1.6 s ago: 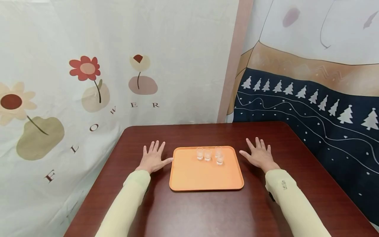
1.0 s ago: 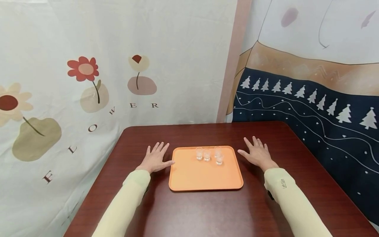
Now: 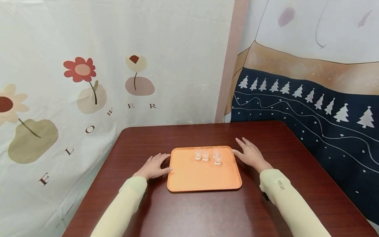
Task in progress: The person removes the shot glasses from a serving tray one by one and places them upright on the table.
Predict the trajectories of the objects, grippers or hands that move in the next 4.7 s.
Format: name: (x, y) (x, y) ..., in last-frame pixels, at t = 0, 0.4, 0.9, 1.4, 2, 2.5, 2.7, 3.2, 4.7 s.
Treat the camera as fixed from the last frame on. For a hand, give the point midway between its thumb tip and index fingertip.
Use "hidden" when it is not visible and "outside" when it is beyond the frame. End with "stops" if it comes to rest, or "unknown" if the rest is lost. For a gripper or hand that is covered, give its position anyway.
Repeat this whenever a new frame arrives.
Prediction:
clear shot glass: (217, 161) (217, 161) (217, 161) (217, 161) (218, 161) (218, 161) (220, 160) (233, 148) (245, 146)
right hand: (230, 145) (225, 146) (220, 151) (215, 156) (213, 158) (213, 159) (215, 158) (228, 148) (242, 144)

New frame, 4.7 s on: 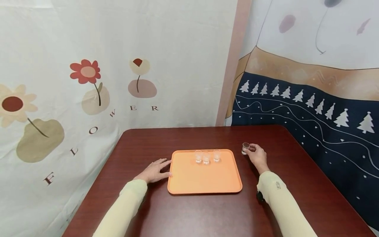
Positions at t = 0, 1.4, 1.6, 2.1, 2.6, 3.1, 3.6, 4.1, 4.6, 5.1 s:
clear shot glass: (217, 157) (217, 157) (217, 157) (217, 157) (217, 157) (216, 157) (219, 156) (226, 152) (239, 153) (247, 157)
right hand: (243, 147) (233, 138) (229, 141) (221, 149) (214, 154) (212, 154) (214, 154) (221, 151) (234, 152) (244, 153)

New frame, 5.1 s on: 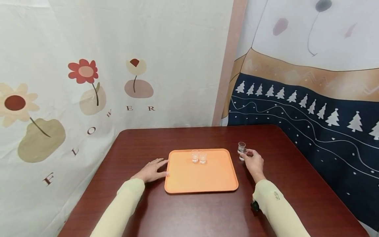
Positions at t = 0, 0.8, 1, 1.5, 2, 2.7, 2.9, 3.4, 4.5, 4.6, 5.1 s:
clear shot glass: (203, 159) (203, 159) (203, 159) (203, 159) (203, 159) (203, 159) (203, 159) (202, 158) (219, 151) (222, 151) (239, 157)
right hand: (240, 152) (241, 151) (242, 149) (242, 143) (226, 141) (204, 153) (200, 155) (198, 156) (214, 151) (218, 151) (235, 155)

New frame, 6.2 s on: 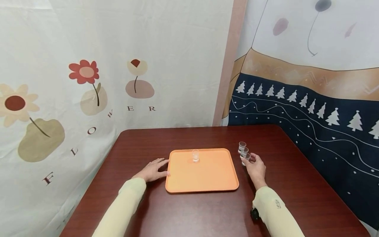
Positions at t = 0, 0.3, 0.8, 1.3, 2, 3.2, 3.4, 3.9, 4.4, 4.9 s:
clear shot glass: (195, 157) (195, 157) (195, 157) (195, 157) (195, 157) (196, 157) (199, 157) (212, 151) (232, 153) (246, 163)
right hand: (242, 157) (244, 154) (243, 145) (231, 141) (207, 147) (191, 155) (193, 155) (207, 150) (226, 152) (242, 160)

